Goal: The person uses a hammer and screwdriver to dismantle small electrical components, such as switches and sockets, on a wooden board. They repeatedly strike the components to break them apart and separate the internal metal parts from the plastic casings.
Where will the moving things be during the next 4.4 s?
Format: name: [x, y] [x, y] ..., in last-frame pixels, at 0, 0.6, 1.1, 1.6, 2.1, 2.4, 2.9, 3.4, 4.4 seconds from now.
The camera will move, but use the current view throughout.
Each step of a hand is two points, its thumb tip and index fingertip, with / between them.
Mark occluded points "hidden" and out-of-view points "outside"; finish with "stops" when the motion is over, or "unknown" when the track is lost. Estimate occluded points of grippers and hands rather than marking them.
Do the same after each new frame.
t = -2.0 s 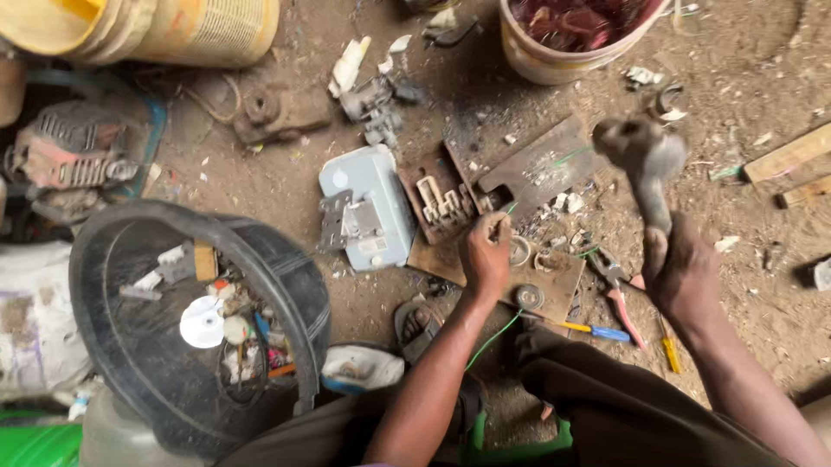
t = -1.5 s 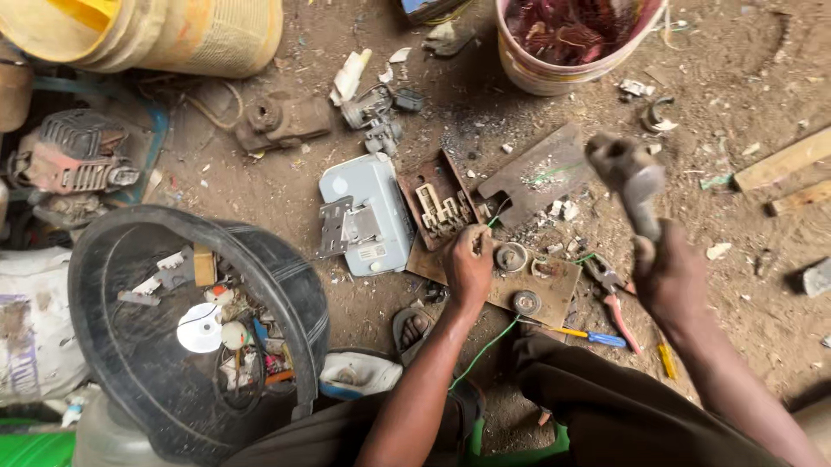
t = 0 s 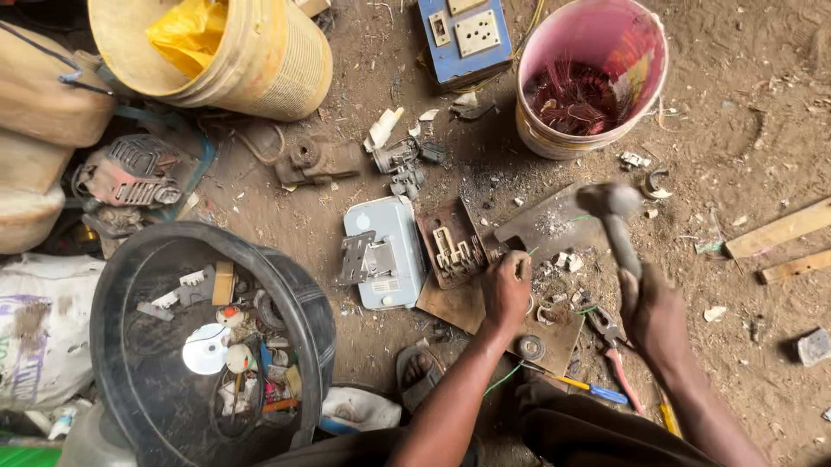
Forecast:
hammer: [618, 233] [606, 237] [617, 221] [640, 228] [648, 224] [645, 235] [741, 230] stops
thin green-coated copper wire: [543, 241] [542, 237] [538, 233] [534, 231] [532, 235] [535, 229] [591, 235] [585, 293] [599, 298]
left hand: [529, 253]/[527, 251] [529, 247]/[527, 247] [530, 242]/[529, 242] [523, 247]/[522, 246] [517, 254]/[517, 248] [513, 257]/[512, 246] [524, 270]/[523, 262] [523, 293]/[537, 286] [558, 333]/[564, 319]
right hand: [627, 269]/[631, 264] [622, 267]/[636, 274] [624, 257]/[629, 266] [637, 264]/[652, 262] [646, 261]/[657, 260] [645, 270]/[657, 269] [640, 270]/[663, 243] [620, 273]/[616, 270] [661, 223]/[655, 230]

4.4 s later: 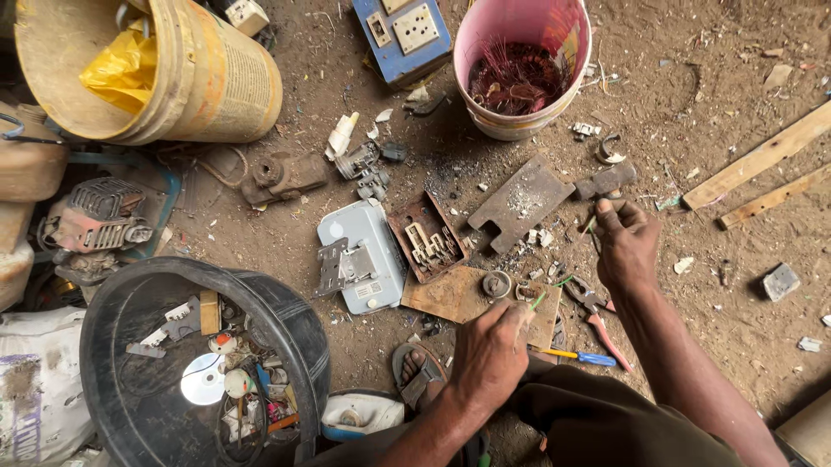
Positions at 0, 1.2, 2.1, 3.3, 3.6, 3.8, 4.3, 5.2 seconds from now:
hammer: [610, 192] [610, 192] [610, 192] [560, 216] [554, 219] [557, 218] [554, 213] [544, 207]
thin green-coated copper wire: [556, 283] [490, 295] [532, 254] [527, 199] [519, 211] [522, 197] [536, 205] [528, 204]
strip of green wire insulation: [588, 224] hidden [727, 73] stops
left hand: [521, 323]/[525, 308] [471, 313]/[477, 301] [518, 253]/[519, 240] [483, 202]/[480, 196] [473, 216]/[471, 209] [476, 218]/[474, 212] [537, 206]/[533, 200] [525, 207]/[519, 204]
right hand: [601, 203]/[598, 210] [755, 167]/[768, 140] [628, 214]/[618, 208] [602, 262]/[608, 269] [601, 257]/[605, 270] [601, 256]/[612, 250] [603, 251]/[604, 272] [586, 243]/[601, 251]

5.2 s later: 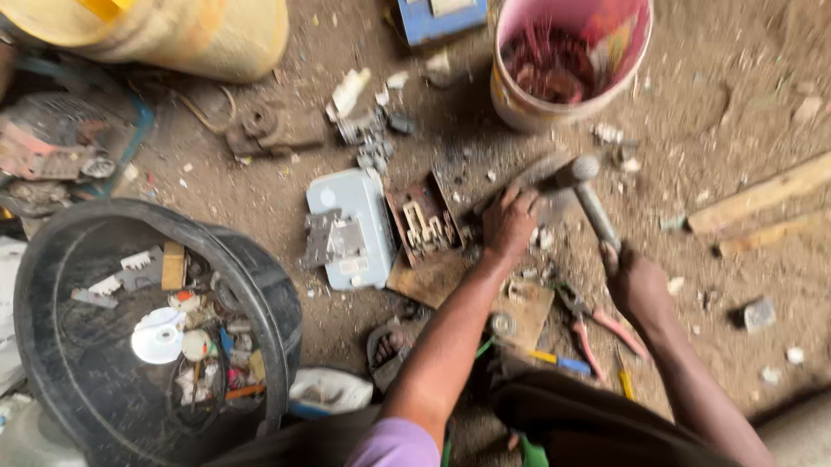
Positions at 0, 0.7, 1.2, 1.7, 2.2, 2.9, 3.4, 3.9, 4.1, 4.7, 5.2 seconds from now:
hammer: [592, 208] [589, 226] [577, 227] [581, 215] [601, 223] [628, 237] [628, 358] outside stops
thin green-coated copper wire: [545, 197] [550, 191] [542, 204] [541, 199] [547, 190] [559, 192] [597, 257] [566, 369] [559, 451] outside outside
left hand: [542, 200]/[536, 196] [538, 207]/[531, 198] [548, 211]/[534, 198] [547, 202]/[536, 201] [539, 198]/[537, 192] [546, 205]/[536, 184] [593, 261]/[600, 236] [567, 392]/[551, 367] outside/[544, 449] outside outside
right hand: [605, 248]/[615, 258] [607, 263]/[614, 259] [602, 262]/[614, 270] [612, 260]/[623, 268] [614, 254]/[628, 262] [628, 276]/[639, 287] [617, 286]/[618, 253] [584, 396]/[574, 369] [591, 457]/[581, 437] outside outside

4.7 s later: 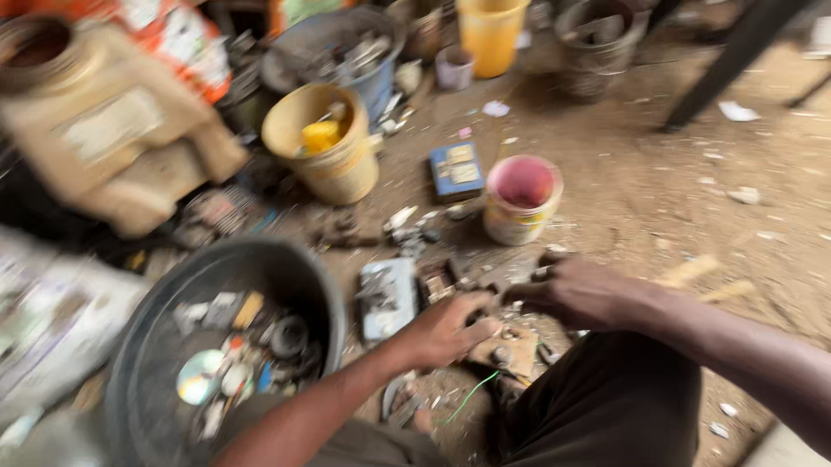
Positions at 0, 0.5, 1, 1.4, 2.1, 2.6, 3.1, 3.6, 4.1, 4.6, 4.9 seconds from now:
thin green-coated copper wire: [500, 305] [469, 347] [428, 342] [458, 320] [450, 305] [447, 310] [441, 301] [442, 299] [438, 290] stops
left hand: [501, 326]/[495, 301] [452, 354]/[424, 380] [432, 332]/[429, 348] [447, 330]/[445, 324] [438, 314]/[431, 300] [440, 327]/[446, 316] [420, 297]/[431, 283] [425, 297]/[424, 294] [434, 295]/[432, 301] [428, 293]/[427, 291] [427, 293]/[428, 289]
right hand: [532, 312]/[508, 299] [558, 290]/[545, 292] [585, 231]/[583, 186] [493, 304]/[471, 292] [467, 302]/[468, 312] [454, 310]/[452, 314] [462, 302]/[459, 298] [467, 305]/[462, 292] [462, 306]/[446, 295] [462, 303]/[440, 287] [468, 312]/[447, 300]

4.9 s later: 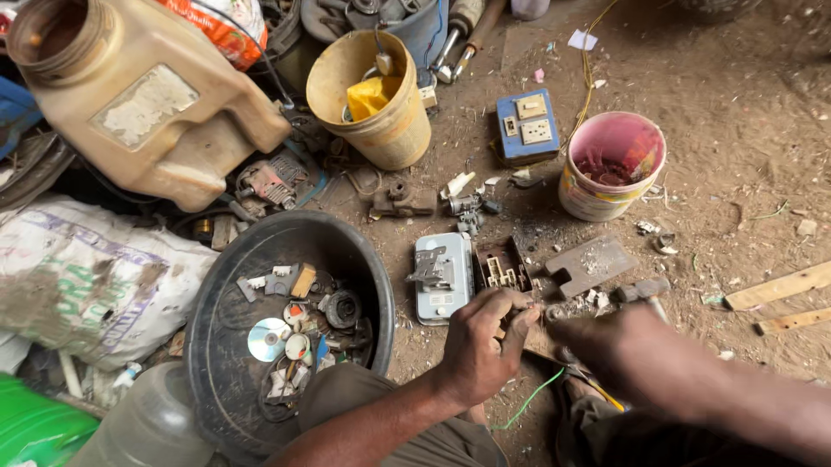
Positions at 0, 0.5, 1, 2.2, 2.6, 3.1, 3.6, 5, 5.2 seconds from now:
thin green-coated copper wire: [541, 311] [545, 303] [550, 305] [513, 293] [514, 297] [519, 295] [638, 159] hidden hidden
blue and yellow screwdriver: [612, 401] [612, 401] [612, 401] [612, 401] [612, 401] [612, 401] hidden [639, 412] [671, 402]
left hand: [529, 316]/[530, 310] [532, 320]/[535, 314] [534, 313]/[540, 325] [509, 301]/[516, 307] [505, 299]/[516, 307] [508, 298]/[516, 294] [476, 287]/[482, 274] [555, 375]/[576, 351] [559, 375]/[571, 355]
right hand: [577, 345]/[548, 324] [582, 319]/[547, 297] [625, 266]/[607, 262] [525, 300]/[504, 287] [529, 305]/[513, 291] [533, 294]/[519, 288] [636, 151]/[633, 147] [633, 430]/[629, 415] [655, 380]/[662, 363]

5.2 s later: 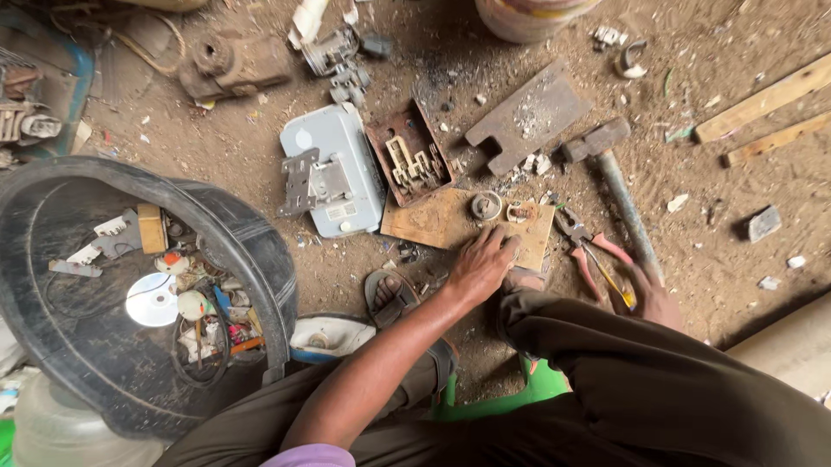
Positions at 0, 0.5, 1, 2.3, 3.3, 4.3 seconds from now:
blue and yellow screwdriver: [626, 296] [614, 262] hidden hidden hidden hidden
small round metal component with copper coil: hidden [508, 254] [503, 260] [551, 239] [543, 238] [547, 227]
left hand: [502, 259]/[515, 236] [505, 267]/[511, 252] [498, 274]/[503, 254] [551, 238]/[551, 233] [540, 234]/[546, 228] [548, 230]/[541, 193]
right hand: [611, 281]/[623, 256] [531, 227]/[535, 214] [524, 234]/[527, 214] [565, 255]/[560, 226] [583, 231]/[581, 224] [564, 239]/[567, 218]

